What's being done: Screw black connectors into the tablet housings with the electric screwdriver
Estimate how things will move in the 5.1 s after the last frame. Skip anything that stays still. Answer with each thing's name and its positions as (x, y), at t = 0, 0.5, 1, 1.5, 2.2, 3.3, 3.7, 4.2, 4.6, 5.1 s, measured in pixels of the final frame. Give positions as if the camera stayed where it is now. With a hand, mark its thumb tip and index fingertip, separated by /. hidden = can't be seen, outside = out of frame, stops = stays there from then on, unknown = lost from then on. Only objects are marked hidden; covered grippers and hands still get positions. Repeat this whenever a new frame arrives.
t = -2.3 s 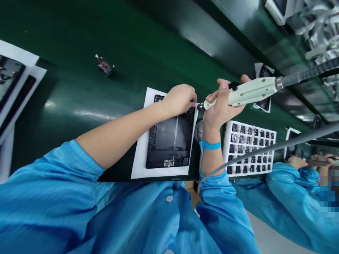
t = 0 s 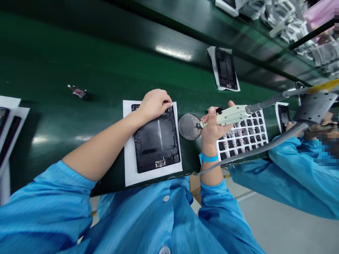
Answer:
pale green electric screwdriver: (230, 116) (230, 116) (240, 95) (197, 86) (189, 85) (211, 116) (218, 114) (205, 108) (208, 107) (213, 112)
black tablet housing on white sheet: (156, 139) (156, 139) (156, 139) (156, 139) (156, 139) (145, 131) (121, 89) (88, 31) stops
black tablet housing on white sheet: (226, 68) (226, 68) (226, 68) (226, 68) (226, 68) (226, 68) (226, 68) (215, 63) (194, 84) (159, 118)
left hand: (170, 103)/(172, 106) (170, 103)/(172, 106) (169, 103)/(171, 106) (168, 104)/(172, 105) (167, 104)/(171, 105) (140, 127)/(134, 115) unknown
right hand: (212, 108)/(229, 100) (212, 108)/(225, 101) (212, 89)/(233, 75) (177, 79)/(193, 72) (169, 77)/(183, 77) (201, 111)/(206, 109) (209, 109)/(212, 106) (198, 108)/(203, 99) (201, 106)/(205, 99) (205, 109)/(207, 106)

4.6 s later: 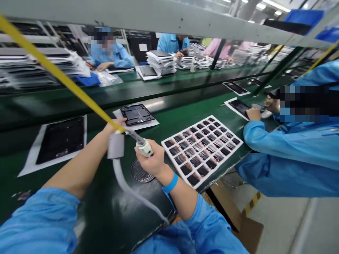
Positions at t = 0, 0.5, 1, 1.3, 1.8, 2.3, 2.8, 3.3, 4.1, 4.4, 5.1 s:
pale green electric screwdriver: (144, 147) (151, 149) (155, 149) (159, 146) (156, 147) (157, 146) (157, 146) (152, 148) (162, 156) (159, 156) (128, 139)
black tablet housing on white sheet: (127, 137) (95, 186) (111, 214) stops
small black connector with wires: (23, 195) (23, 195) (23, 195) (29, 206) (30, 213) (62, 189) stops
right hand: (136, 151)/(138, 144) (140, 152)/(144, 147) (137, 152)/(147, 145) (141, 150)/(151, 143) (139, 152)/(147, 145) (140, 152)/(149, 144) (143, 151)/(150, 146) (140, 151)/(145, 145) (142, 160)/(155, 149) (142, 161)/(153, 149) (112, 145)/(123, 132)

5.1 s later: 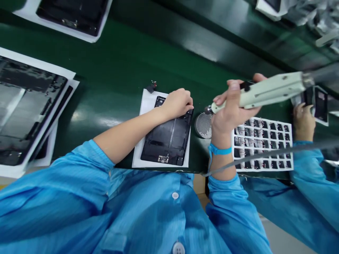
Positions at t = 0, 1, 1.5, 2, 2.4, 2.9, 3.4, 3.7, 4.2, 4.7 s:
pale green electric screwdriver: (265, 92) (229, 90) (229, 90) (242, 95) (263, 115) (256, 114) (257, 89) (229, 88) (220, 90) (248, 111)
small black connector with wires: (151, 87) (151, 87) (151, 87) (151, 87) (157, 89) (125, 85) (117, 86) stops
left hand: (192, 107)/(190, 109) (190, 106)/(190, 109) (190, 106)/(191, 109) (182, 99)/(186, 98) (160, 91)/(165, 83) (133, 84)/(137, 79) (169, 111)/(173, 109) (168, 111)/(172, 110) (165, 110)/(169, 105) (150, 136)/(141, 136)
right hand: (240, 84)/(255, 76) (208, 83)/(221, 80) (208, 83)/(220, 79) (221, 85)/(234, 82) (242, 105)/(254, 104) (239, 103)/(247, 103) (229, 81)/(245, 77) (208, 80)/(219, 77) (201, 82)/(212, 80) (224, 103)/(237, 100)

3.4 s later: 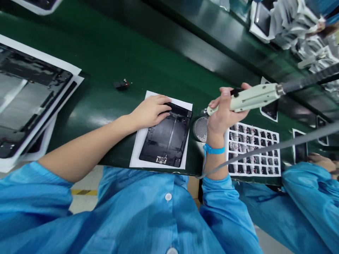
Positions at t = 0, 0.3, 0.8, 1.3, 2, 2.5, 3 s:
pale green electric screwdriver: (250, 98) (227, 95) (218, 97) (242, 118) (224, 113) (225, 116) (235, 117)
black tablet housing on white sheet: (166, 135) (166, 135) (166, 135) (168, 139) (144, 37) (118, 23) (118, 23)
black tablet housing on white sheet: (20, 95) (20, 95) (20, 95) (20, 95) (20, 95) (20, 95) outside
left hand: (169, 113)/(173, 112) (168, 113)/(172, 113) (166, 112)/(170, 108) (150, 136)/(140, 136) (143, 36)/(133, 30) outside outside
right hand: (227, 90)/(240, 88) (208, 87)/(218, 85) (202, 88)/(211, 88) (222, 109)/(233, 107) (216, 109)/(218, 107) (213, 110)/(218, 109) (217, 111)/(225, 107)

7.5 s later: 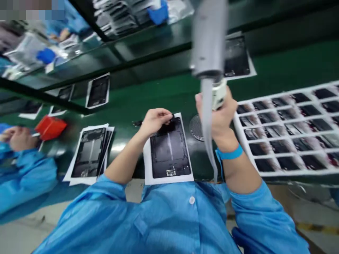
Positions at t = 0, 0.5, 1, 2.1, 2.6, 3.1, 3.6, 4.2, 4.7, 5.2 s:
pale green electric screwdriver: (218, 93) (223, 95) (222, 96) (224, 94) (236, 93) (234, 88) (230, 89) (191, 89) (187, 91) (229, 104)
left hand: (175, 116)/(171, 117) (178, 117)/(178, 121) (179, 117)/(178, 121) (181, 115)/(182, 120) (181, 115)/(183, 118) (180, 115)/(183, 117) (181, 115)/(183, 118) stops
right hand: (199, 98)/(202, 88) (200, 98)/(210, 89) (198, 99)/(209, 90) (200, 94)/(216, 88) (211, 92)/(230, 83) (210, 89)/(228, 80) (208, 90)/(225, 81) (174, 94)/(185, 76) (170, 97)/(182, 81) (202, 101)/(219, 86)

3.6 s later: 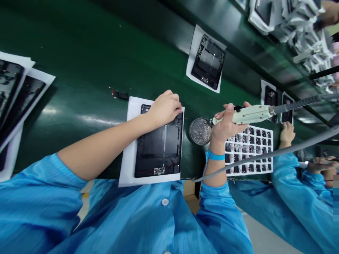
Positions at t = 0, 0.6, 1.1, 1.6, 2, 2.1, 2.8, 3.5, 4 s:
pale green electric screwdriver: (247, 115) (226, 99) (220, 98) (258, 133) (243, 139) (242, 139) (240, 138) (219, 95) (220, 94)
right hand: (231, 106)/(242, 104) (205, 91)/(222, 79) (198, 91)/(213, 81) (235, 118)/(250, 112) (224, 127)/(240, 124) (223, 127)/(239, 124) (223, 127)/(239, 124) (197, 89)/(210, 80) (195, 90)/(211, 77)

